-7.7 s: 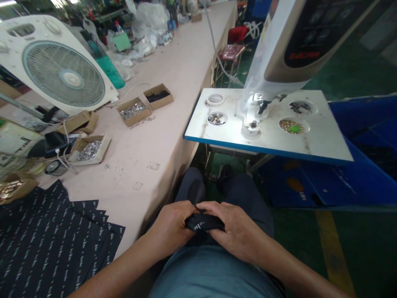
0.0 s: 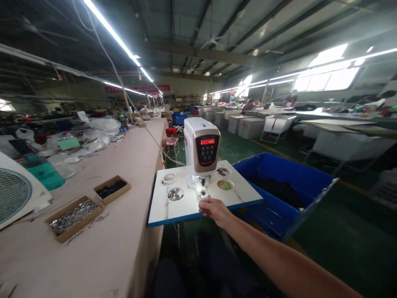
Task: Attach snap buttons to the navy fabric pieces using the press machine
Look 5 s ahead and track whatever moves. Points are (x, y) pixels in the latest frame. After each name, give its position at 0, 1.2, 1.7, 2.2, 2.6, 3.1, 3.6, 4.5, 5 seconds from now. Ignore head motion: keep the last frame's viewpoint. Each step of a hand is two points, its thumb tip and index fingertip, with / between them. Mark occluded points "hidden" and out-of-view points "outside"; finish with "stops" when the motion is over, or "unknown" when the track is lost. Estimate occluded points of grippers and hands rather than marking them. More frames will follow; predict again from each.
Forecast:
navy printed fabric piece: hidden hidden hidden (215, 255) (222, 252) (215, 233) (208, 219) stops
right hand: (198, 205)/(199, 204) (204, 185)/(206, 184) (205, 184)/(205, 183) (219, 257)/(203, 227) (222, 229)/(219, 228) (216, 211)/(215, 215) (207, 191)/(206, 193) (204, 188)/(204, 190) (205, 187)/(205, 187)

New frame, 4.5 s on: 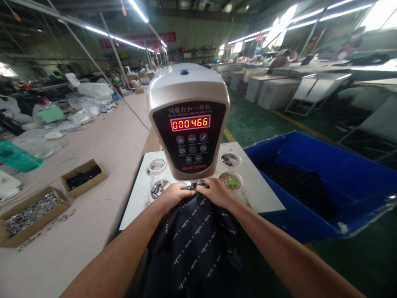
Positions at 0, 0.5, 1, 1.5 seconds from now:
navy printed fabric piece: (196, 236) (198, 232) (201, 229) (201, 228)
right hand: (197, 187)/(197, 190) (199, 185)/(200, 183) stops

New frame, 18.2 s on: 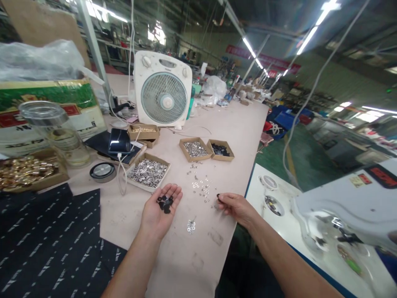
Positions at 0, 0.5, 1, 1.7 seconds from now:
single black snap part: (218, 196) (216, 207) stops
right hand: (218, 196)/(218, 199) (217, 208)/(217, 211) (217, 204)/(219, 208) (217, 202)/(218, 205)

